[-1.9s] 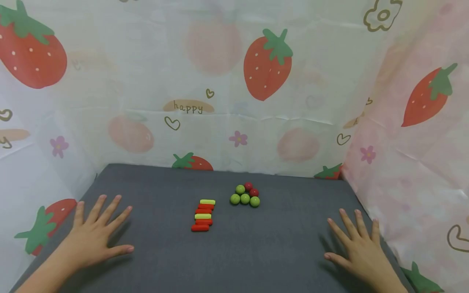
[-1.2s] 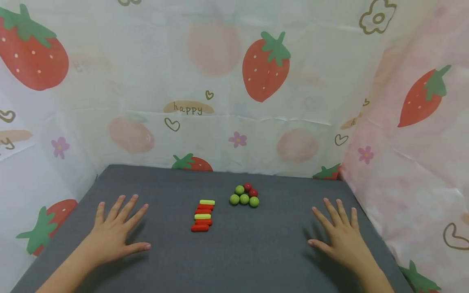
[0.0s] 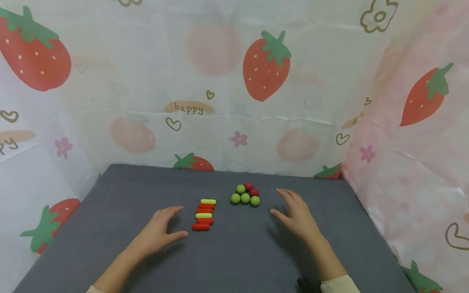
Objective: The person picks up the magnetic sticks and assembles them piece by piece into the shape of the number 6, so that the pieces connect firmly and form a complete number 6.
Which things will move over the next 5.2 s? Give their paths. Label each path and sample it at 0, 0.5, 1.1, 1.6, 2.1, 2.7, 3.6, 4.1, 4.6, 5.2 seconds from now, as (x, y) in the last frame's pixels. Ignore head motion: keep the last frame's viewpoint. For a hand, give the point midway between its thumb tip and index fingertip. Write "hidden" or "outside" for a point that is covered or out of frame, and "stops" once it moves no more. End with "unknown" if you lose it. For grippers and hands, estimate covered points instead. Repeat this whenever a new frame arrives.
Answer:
red magnetic stick: (201, 227) (201, 227) (201, 227) (201, 227) (201, 228) (202, 226) (215, 222) (228, 222) (240, 222) (244, 225)
green magnetic ball: (255, 201) (255, 201) (255, 201) (255, 201) (254, 202) (255, 204) (260, 220) (258, 225) stops
left hand: (186, 215) (193, 220) (196, 222) (197, 223) (197, 223) (198, 221) (211, 218) (223, 218) (234, 216) (237, 220)
right hand: (268, 197) (259, 196) (254, 197) (252, 198) (251, 197) (252, 199) (257, 215) (254, 219) stops

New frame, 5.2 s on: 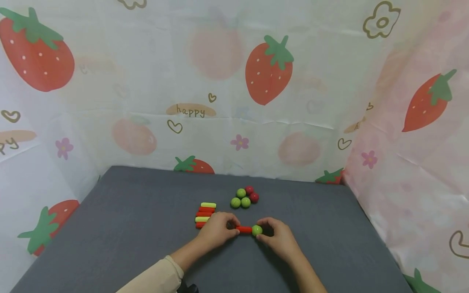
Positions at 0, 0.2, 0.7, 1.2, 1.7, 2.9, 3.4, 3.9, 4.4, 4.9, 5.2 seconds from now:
green magnetic ball: (235, 203) (235, 203) (235, 203) (235, 203) (235, 203) (236, 209) (234, 223) (236, 229) (237, 230) stops
left hand: (237, 223) (239, 224) (244, 225) (240, 212) (232, 195) (235, 205) (233, 218) (235, 223) (236, 226) (233, 225) (224, 222)

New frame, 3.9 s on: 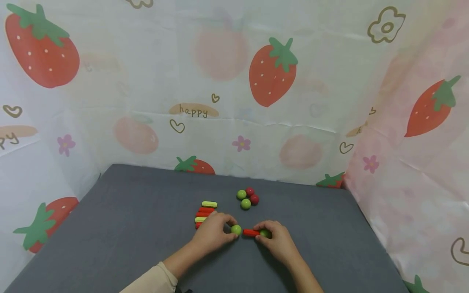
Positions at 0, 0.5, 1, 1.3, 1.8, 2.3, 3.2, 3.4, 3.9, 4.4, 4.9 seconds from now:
red magnetic stick: (198, 225) (198, 225) (198, 225) (198, 225) (198, 225) (198, 225) (204, 228) (205, 229) (204, 231) (204, 234) (208, 239)
left hand: (235, 225) (236, 227) (233, 227) (225, 223) (204, 222) (200, 222) (203, 224) (203, 225) (202, 225) (202, 230) (206, 234)

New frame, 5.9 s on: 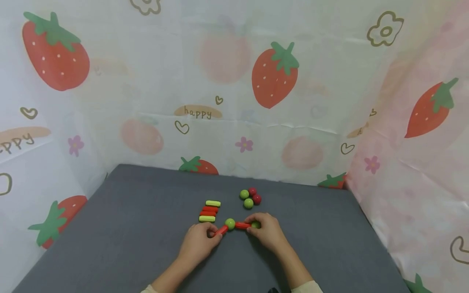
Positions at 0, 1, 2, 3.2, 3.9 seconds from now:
green magnetic ball: (248, 203) (248, 203) (248, 203) (247, 205) (244, 218)
right hand: (243, 220) (243, 220) (245, 209) (243, 200) (241, 211)

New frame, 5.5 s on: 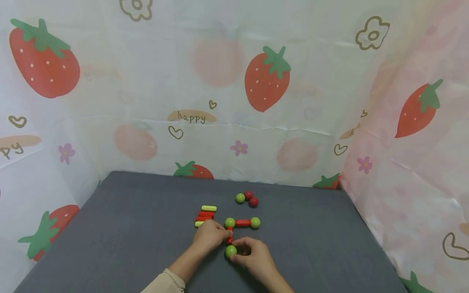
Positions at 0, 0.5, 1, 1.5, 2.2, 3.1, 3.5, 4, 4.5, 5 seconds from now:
red magnetic stick: (230, 236) (230, 235) (230, 235) (230, 235) (230, 235) (228, 231) (227, 228) stops
yellow magnetic stick: (201, 223) (201, 223) (201, 223) (201, 223) (204, 225) (204, 233) (206, 241) (212, 247) (216, 248) (220, 249)
green magnetic ball: (231, 251) (231, 249) (230, 249) (230, 249) (231, 249) (227, 244) (227, 241) (226, 238) stops
left hand: (227, 230) (228, 230) (221, 229) (203, 219) (201, 220) (203, 230) (205, 237) (210, 244) (214, 246) (219, 247)
right hand: (229, 245) (229, 243) (229, 243) (229, 243) (229, 243) (227, 238) (226, 235) (224, 233) stops

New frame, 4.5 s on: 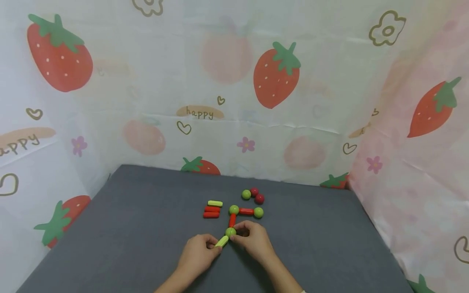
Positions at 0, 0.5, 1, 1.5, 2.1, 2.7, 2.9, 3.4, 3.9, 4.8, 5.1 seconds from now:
red magnetic ball: (259, 199) (259, 199) (259, 199) (259, 199) (259, 199) (259, 199) (258, 198) (259, 199) (262, 199) (246, 234) (242, 240)
right hand: (230, 227) (229, 226) (230, 226) (230, 226) (248, 199) (255, 192) (255, 193) (255, 194) (258, 194) (242, 226) (239, 231)

